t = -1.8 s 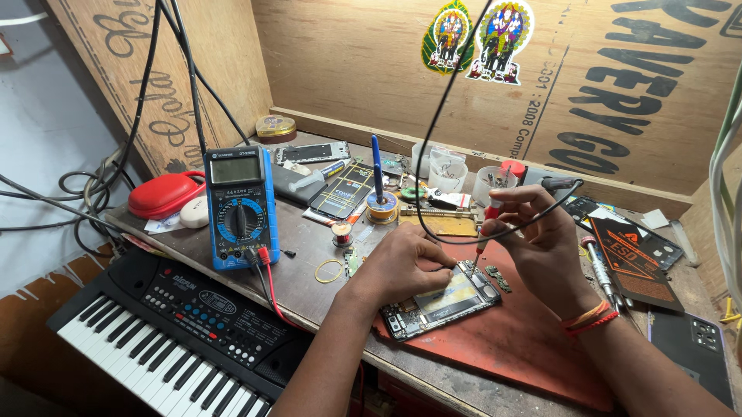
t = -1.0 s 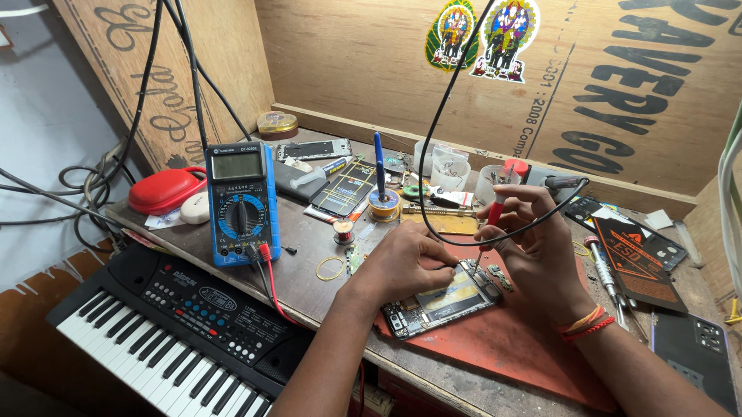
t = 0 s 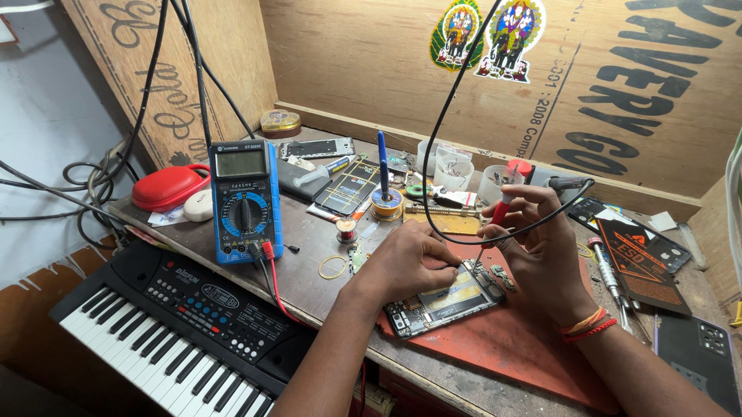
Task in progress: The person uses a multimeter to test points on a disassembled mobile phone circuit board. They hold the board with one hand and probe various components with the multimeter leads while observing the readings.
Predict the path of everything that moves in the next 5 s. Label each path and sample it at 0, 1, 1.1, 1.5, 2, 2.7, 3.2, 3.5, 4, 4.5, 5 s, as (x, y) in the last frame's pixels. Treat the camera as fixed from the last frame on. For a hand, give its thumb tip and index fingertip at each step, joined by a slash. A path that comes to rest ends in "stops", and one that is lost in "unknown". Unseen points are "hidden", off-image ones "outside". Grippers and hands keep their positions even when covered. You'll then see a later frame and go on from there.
red precision screwdriver: (500, 213) (490, 216) (492, 214) (483, 217) (486, 218) (488, 215) stops
right hand: (488, 232)/(504, 195) (484, 229)/(493, 200) (485, 229)/(493, 198) (483, 225)/(480, 200) (484, 227)/(488, 201) (487, 230)/(492, 201) (481, 230)/(489, 198) (487, 231)/(490, 201) (488, 231)/(493, 201) (482, 229)/(492, 197) (481, 229)/(494, 195)

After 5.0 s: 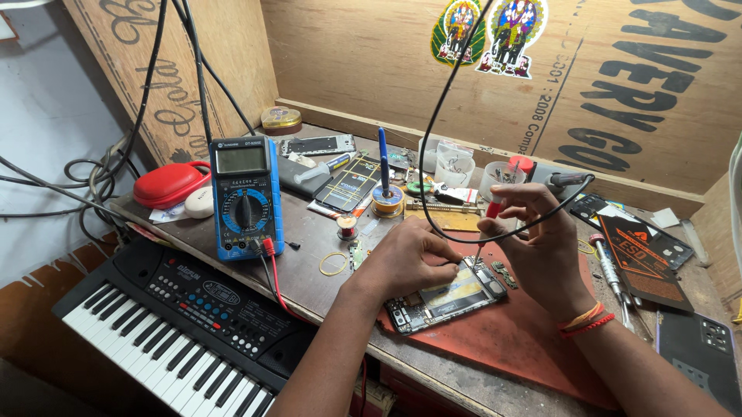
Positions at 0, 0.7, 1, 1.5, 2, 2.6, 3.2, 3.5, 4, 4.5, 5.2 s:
red precision screwdriver: (493, 211) (493, 210) (491, 211) (486, 212) (486, 213) (493, 205) (515, 250) (515, 255) stops
right hand: (482, 226)/(495, 191) (489, 225)/(495, 194) (484, 227)/(491, 193) (479, 234)/(484, 190) (480, 237)/(486, 192) (486, 227)/(495, 183) (503, 287)/(484, 252) (503, 295)/(485, 259) (501, 296)/(483, 263) (501, 295)/(480, 262) (501, 295)/(484, 258)

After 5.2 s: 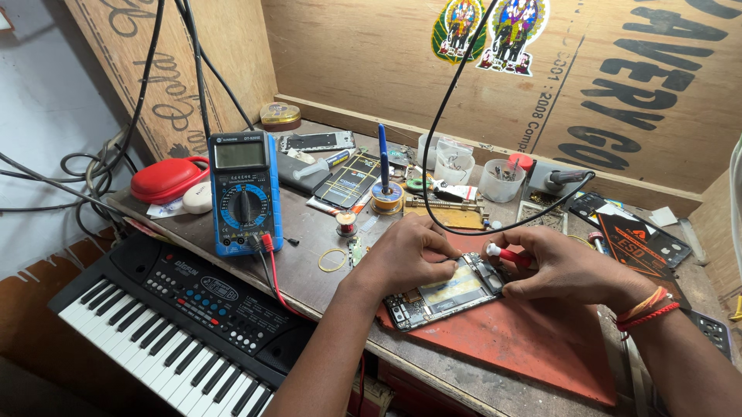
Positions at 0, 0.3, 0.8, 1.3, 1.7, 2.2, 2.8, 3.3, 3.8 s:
red precision screwdriver: (511, 256) (514, 253) (539, 236) (534, 244) (537, 240) (538, 241) (546, 233) (549, 231) (555, 234)
small black phone speaker module: (489, 276) (492, 273) (516, 246) (516, 255) (512, 260) (508, 255) (513, 245) (518, 239) (523, 244)
right hand: (499, 292)/(483, 256) (502, 286)/(491, 254) (524, 261)/(513, 233) (524, 265)/(505, 237) (520, 261)/(517, 240) (517, 264)/(528, 250) (523, 239)/(531, 250) (526, 236)/(535, 242) (538, 245)/(547, 257)

